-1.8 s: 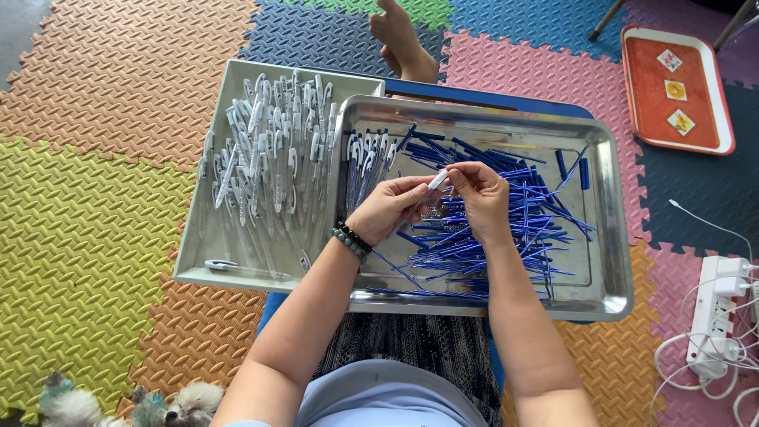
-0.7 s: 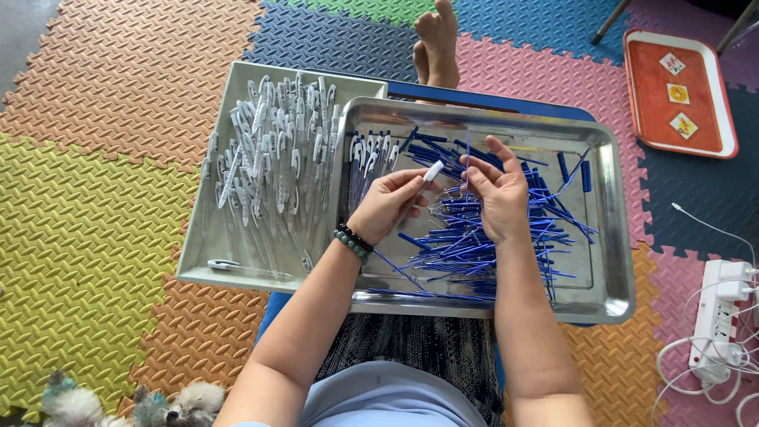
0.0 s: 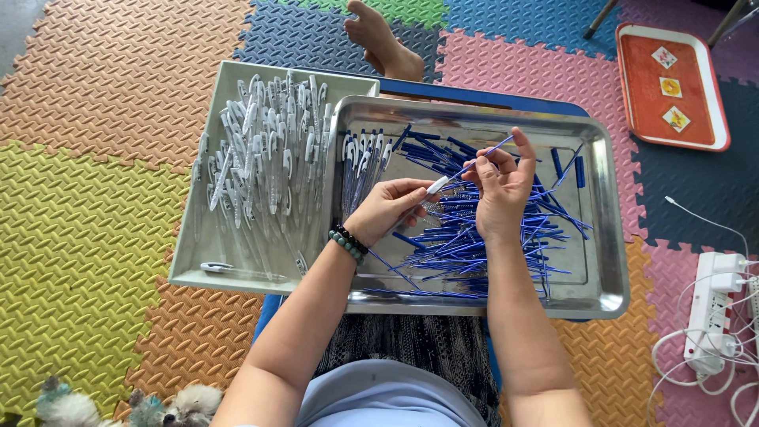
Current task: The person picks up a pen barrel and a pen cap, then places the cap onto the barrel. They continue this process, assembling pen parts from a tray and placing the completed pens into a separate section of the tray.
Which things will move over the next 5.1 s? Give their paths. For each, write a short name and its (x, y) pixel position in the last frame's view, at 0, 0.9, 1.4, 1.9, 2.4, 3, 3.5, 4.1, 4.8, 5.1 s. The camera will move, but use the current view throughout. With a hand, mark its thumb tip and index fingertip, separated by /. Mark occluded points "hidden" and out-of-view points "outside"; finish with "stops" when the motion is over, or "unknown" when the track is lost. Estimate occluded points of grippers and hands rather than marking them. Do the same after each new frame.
clear pen barrel with white clip: (416, 199) (417, 201) (418, 199) (417, 200) (418, 201) (405, 213) (401, 214) (411, 201) hidden hidden
thin blue ink refill: (479, 159) (429, 189) (422, 196) (421, 196) (437, 184) (476, 172) (473, 169) (479, 165) (473, 170) (473, 174)
left hand: (425, 191)/(435, 182) (424, 188)/(432, 180) (423, 186)/(432, 178) (425, 187)/(434, 177) (425, 189)/(434, 180) (413, 200)/(428, 181) (416, 196)/(426, 179) (428, 190)/(433, 184) (396, 177)/(401, 176) (399, 162)/(402, 156)
right hand: (481, 158)/(519, 131) (450, 169)/(455, 154) (453, 165)/(447, 164) (456, 162)/(450, 164) (468, 156)/(460, 159) (527, 150)/(522, 149) (514, 148)/(510, 146) (526, 147)/(520, 145) (519, 149)/(512, 146) (509, 147)/(501, 148)

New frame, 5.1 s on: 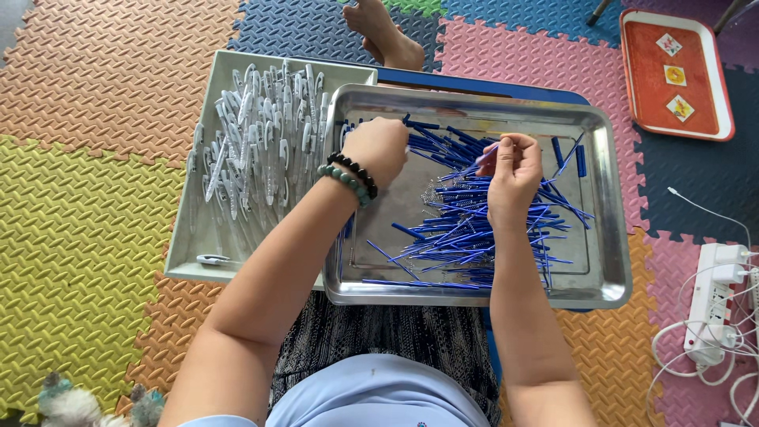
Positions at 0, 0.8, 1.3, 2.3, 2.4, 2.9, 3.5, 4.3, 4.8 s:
clear pen barrel with white clip: hidden (411, 190) (418, 198) (412, 202) (413, 202) (415, 204) (413, 197) (399, 179) (412, 199)
thin blue ink refill: (473, 166) hidden hidden (471, 163) (471, 163) (450, 177) (413, 197) (398, 181) (410, 201)
dark blue pen cap: (407, 231) (407, 231) (407, 231) (407, 231) (407, 231) (407, 231) (407, 231) (443, 181) (460, 157)
left hand: (397, 154)/(400, 148) (420, 174)/(423, 163) (431, 189)/(435, 174) (428, 193)/(437, 173) (428, 194)/(437, 173) (425, 196)/(438, 177) (422, 182)/(432, 167) (402, 162)/(411, 147) (424, 189)/(433, 173)
right hand: (510, 138)/(502, 139) (443, 173)/(440, 156) (446, 158)/(451, 152) (521, 140)/(519, 139) (523, 139)/(522, 139) (492, 145)/(492, 144) (440, 165)/(436, 161) (447, 164)/(450, 145) (466, 153)/(473, 140)

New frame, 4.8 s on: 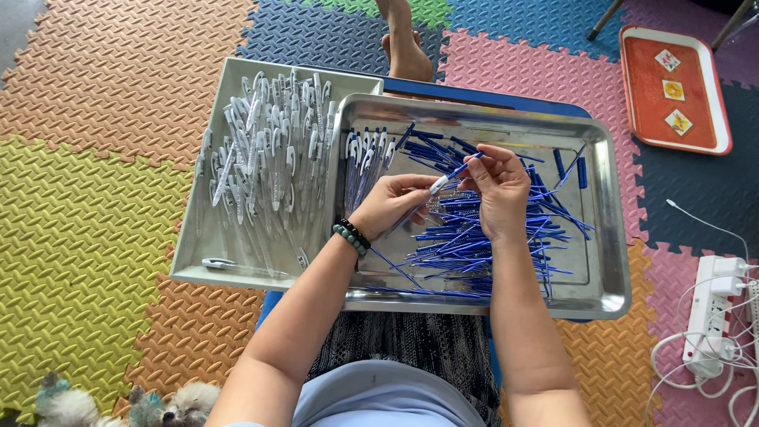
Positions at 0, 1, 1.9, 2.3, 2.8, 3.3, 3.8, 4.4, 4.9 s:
dark blue pen cap: (467, 164) (463, 170) (459, 169) (455, 173) (449, 176) (443, 178) stops
right hand: (472, 160)/(479, 147) (462, 163)/(473, 159) (461, 168)/(465, 155) (453, 171)/(461, 155) (458, 168)/(456, 165) (447, 174)/(446, 172) stops

